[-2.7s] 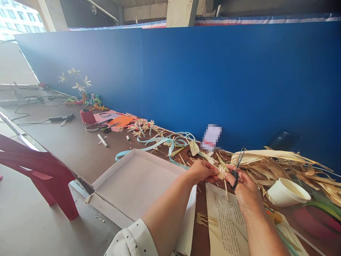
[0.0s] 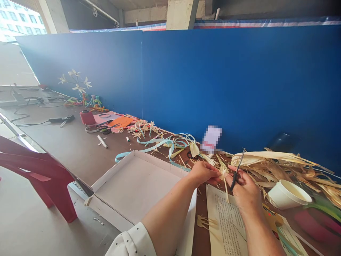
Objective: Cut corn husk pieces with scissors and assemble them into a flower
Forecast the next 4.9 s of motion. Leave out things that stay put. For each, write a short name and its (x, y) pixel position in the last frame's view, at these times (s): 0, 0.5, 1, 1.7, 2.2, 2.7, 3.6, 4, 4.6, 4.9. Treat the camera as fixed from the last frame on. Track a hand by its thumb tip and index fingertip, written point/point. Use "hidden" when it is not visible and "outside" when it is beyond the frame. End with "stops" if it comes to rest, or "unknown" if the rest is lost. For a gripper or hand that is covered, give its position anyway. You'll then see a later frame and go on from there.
black-handled scissors: (236, 174) (235, 173) (237, 173) (240, 172) (240, 174) (235, 174) (231, 174) (233, 175) (226, 177) (218, 180)
small corn husk flower piece: (224, 172) (224, 172) (225, 172) (224, 172) (225, 173) (224, 172) (223, 171) (222, 172) (212, 162) (210, 158)
left hand: (221, 175)/(219, 174) (221, 176)/(220, 176) (221, 175)/(224, 176) (220, 173)/(221, 173) (225, 177)/(224, 177) (228, 171)/(223, 171) (223, 172)/(221, 171) (221, 172)/(221, 170) (214, 159)/(211, 162) (211, 156)/(208, 159)
right hand: (224, 173)/(229, 165) (223, 174)/(229, 165) (226, 173)/(231, 166) (227, 174)/(232, 165) (226, 173)/(231, 164) (223, 174)/(228, 164) (221, 177)/(225, 165) (223, 176)/(226, 166) (218, 175)/(217, 169) (213, 178)/(208, 174)

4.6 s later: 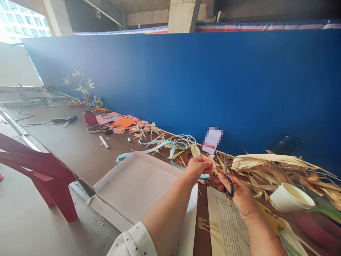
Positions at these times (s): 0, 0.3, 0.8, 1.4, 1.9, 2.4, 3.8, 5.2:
black-handled scissors: (228, 179) (219, 182) (220, 183) (220, 182) (221, 183) (225, 179) (234, 179) (226, 187)
small corn husk flower piece: (214, 164) (211, 160) (211, 161) (211, 161) (211, 162) (213, 166) (218, 170) (224, 175)
left hand: (215, 160)/(212, 164) (213, 158)/(209, 161) (215, 159)/(211, 162) (215, 159)/(210, 163) (214, 160)/(210, 163) (213, 160)/(209, 163) (221, 169)/(216, 170) (225, 177)/(224, 177)
right hand: (220, 177)/(218, 171) (214, 180)/(210, 176) (214, 180)/(210, 176) (213, 180)/(209, 178) (212, 180)/(209, 179) (215, 177)/(215, 174) (225, 176)/(226, 169) (221, 183)/(219, 179)

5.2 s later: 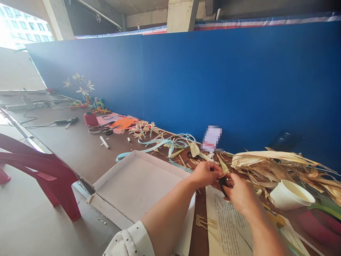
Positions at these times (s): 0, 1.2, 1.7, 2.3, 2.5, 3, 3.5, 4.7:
black-handled scissors: (223, 184) (230, 185) (229, 194) stops
right hand: (219, 180)/(218, 176) (232, 186)/(230, 184) (223, 174)/(220, 171) (223, 173)/(223, 173) (223, 173)/(223, 175) (224, 173)/(222, 172) (227, 171)/(229, 171) (224, 172)/(225, 171)

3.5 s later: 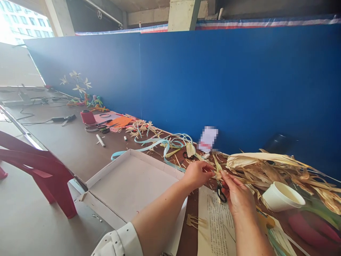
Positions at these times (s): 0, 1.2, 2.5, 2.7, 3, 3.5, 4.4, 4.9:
right hand: (220, 172)/(222, 172) (217, 173)/(219, 172) (217, 173)/(219, 173) (217, 173)/(219, 172) (214, 175)/(215, 173) (214, 176)/(216, 173) (216, 175)/(215, 172) (215, 174)/(216, 170)

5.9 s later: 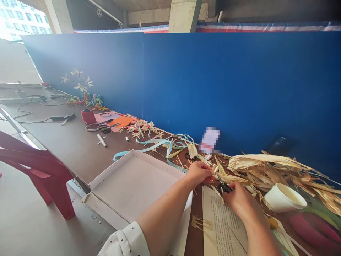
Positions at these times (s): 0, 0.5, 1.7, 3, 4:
black-handled scissors: (224, 187) (226, 175) (232, 174) (206, 178) (208, 179)
small corn husk flower piece: (215, 171) (218, 172) (221, 175) (205, 158) (204, 157)
left hand: (215, 173)/(212, 171) (217, 170)/(213, 169) (221, 174)/(215, 174) (205, 154)/(202, 157) (205, 154)/(201, 157)
right hand: (224, 191)/(227, 188) (223, 178)/(226, 170) (220, 174)/(228, 167) (211, 180)/(207, 181) (212, 181)/(207, 182)

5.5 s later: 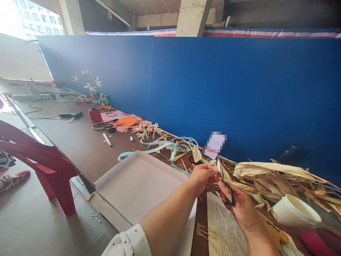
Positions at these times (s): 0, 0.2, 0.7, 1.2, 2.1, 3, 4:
black-handled scissors: (225, 183) (225, 184) (224, 183) (225, 183) (219, 187) (219, 186) (240, 182)
small corn husk flower piece: (218, 173) (218, 173) (218, 172) (217, 170) (211, 162) (212, 165) (225, 178)
left hand: (223, 169)/(217, 172) (220, 170)/(216, 172) (220, 170)/(216, 172) (218, 169)/(215, 171) (211, 162)/(210, 163) (214, 166)/(212, 168) (225, 180)/(219, 181)
right hand: (220, 184)/(220, 193) (219, 184)/(219, 192) (219, 184)/(219, 193) (220, 184)/(218, 188) (214, 186)/(209, 186) (214, 186)/(209, 182) (228, 181)/(231, 171)

